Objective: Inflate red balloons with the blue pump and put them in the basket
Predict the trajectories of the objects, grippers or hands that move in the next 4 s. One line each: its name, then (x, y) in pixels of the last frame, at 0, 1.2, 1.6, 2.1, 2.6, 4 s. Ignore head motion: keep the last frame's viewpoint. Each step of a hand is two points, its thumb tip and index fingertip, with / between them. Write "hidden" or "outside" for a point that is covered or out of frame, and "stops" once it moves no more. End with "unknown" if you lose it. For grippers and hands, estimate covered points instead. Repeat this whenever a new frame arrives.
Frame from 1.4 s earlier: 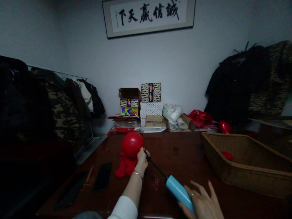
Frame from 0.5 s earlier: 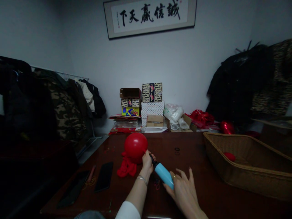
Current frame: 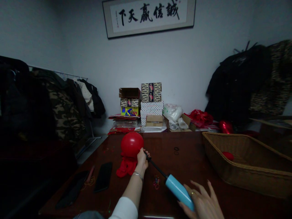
inflated red balloon: (132, 145) (137, 146) (132, 146) (139, 144) (136, 147) (137, 147)
blue hand pump: (179, 192) (171, 182) (181, 195) (168, 177) (169, 181) (170, 181)
left hand: (144, 148)/(144, 150) (148, 149)/(149, 154) (144, 147)/(144, 150) (150, 150)/(151, 153) stops
right hand: (182, 203)/(183, 187) (173, 189)/(174, 179) (183, 206)/(184, 193) (170, 182)/(171, 174) (170, 188)/(172, 178) (172, 188)/(174, 178)

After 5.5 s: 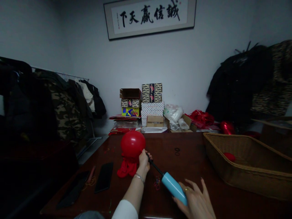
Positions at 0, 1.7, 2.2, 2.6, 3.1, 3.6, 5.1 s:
inflated red balloon: (133, 145) (135, 146) (139, 146) (140, 147) (137, 144) (136, 148) (138, 149)
blue hand pump: (175, 189) hidden (169, 180) (167, 179) (178, 191) (179, 199) (173, 186)
left hand: (145, 148)/(146, 152) (147, 148)/(148, 152) (151, 151)/(152, 154) (151, 152)/(152, 156) (148, 148)/(148, 152) (148, 149)/(148, 154) (153, 153)/(154, 158)

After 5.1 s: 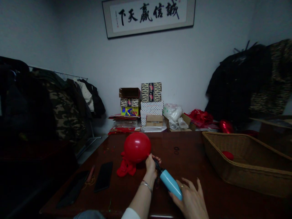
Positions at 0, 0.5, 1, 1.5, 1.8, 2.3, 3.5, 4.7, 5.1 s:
inflated red balloon: (137, 148) (136, 149) (137, 148) (139, 148) (140, 148) (154, 150) (149, 165) (144, 182) (142, 177)
blue hand pump: (172, 185) (179, 192) (192, 173) (192, 173) (190, 181) stops
left hand: (152, 152)/(153, 157) (149, 154)/(150, 156) (148, 155)/(149, 158) (148, 159)/(149, 164) (148, 159)/(149, 165) (157, 166)/(153, 175) (146, 165)/(146, 159) (144, 163)/(146, 158) (144, 162)/(146, 158)
right hand: (173, 192)/(174, 182) (180, 201)/(182, 189) (193, 177)/(196, 173) (194, 176)/(199, 172) (182, 169)/(187, 156) (158, 169)/(154, 153) (152, 171)/(155, 154) (140, 192)/(149, 155) (147, 182)/(153, 154)

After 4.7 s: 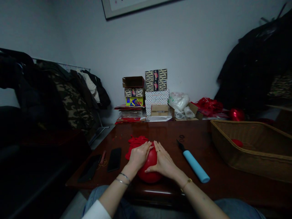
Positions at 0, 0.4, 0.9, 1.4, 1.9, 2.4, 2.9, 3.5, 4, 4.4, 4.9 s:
small rubber band: hidden hidden hidden hidden (164, 168) (166, 151) (152, 147) (155, 149) (155, 145) (154, 145) (152, 149)
left hand: (150, 148)/(151, 144) (149, 148)/(152, 144) (149, 147)/(149, 143) (149, 147)/(151, 145) (150, 148)/(152, 145) (151, 148)/(153, 145) (149, 149)/(154, 142) (151, 150)/(155, 148) (153, 149)/(156, 147) (153, 150)/(156, 148) (150, 147)/(150, 147)
right hand: (147, 172)/(154, 141) (154, 164)/(159, 140) (169, 164)/(168, 157) (167, 166)/(165, 164) (164, 168)/(160, 168) (168, 153)/(165, 154) (156, 148)/(154, 148) (156, 150)/(155, 152) (159, 145)/(155, 141) (156, 145)/(156, 139) (150, 152)/(150, 141)

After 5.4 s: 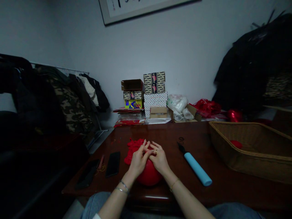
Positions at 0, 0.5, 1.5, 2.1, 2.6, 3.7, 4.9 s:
small rubber band: (149, 153) (146, 155) hidden hidden (146, 159) (147, 155) (151, 154)
left hand: (150, 151)/(151, 151) (147, 153)/(149, 151) (147, 159)/(151, 159) (147, 158)/(146, 158) (146, 159)/(142, 162) (144, 151)/(145, 146) (150, 156)/(153, 151)
right hand: (147, 153)/(144, 148) (147, 155)/(144, 156) (143, 160)/(145, 162) (144, 159)/(145, 164) (145, 160)/(143, 160) (148, 155)/(144, 155) (153, 154)/(150, 146)

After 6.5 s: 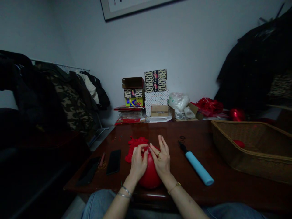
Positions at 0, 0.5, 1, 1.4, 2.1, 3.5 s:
small rubber band: (149, 150) (147, 153) (147, 152) (147, 154) stops
left hand: (146, 151)/(148, 147) (146, 148)/(147, 147) (144, 153)/(146, 149) (143, 157)/(149, 153) (144, 155)/(146, 154) (144, 157)/(146, 156)
right hand: (153, 150)/(149, 144) (147, 153)/(147, 149) (147, 153)/(147, 155) (149, 154)/(147, 156) (148, 157)/(147, 159) (148, 157)/(147, 160)

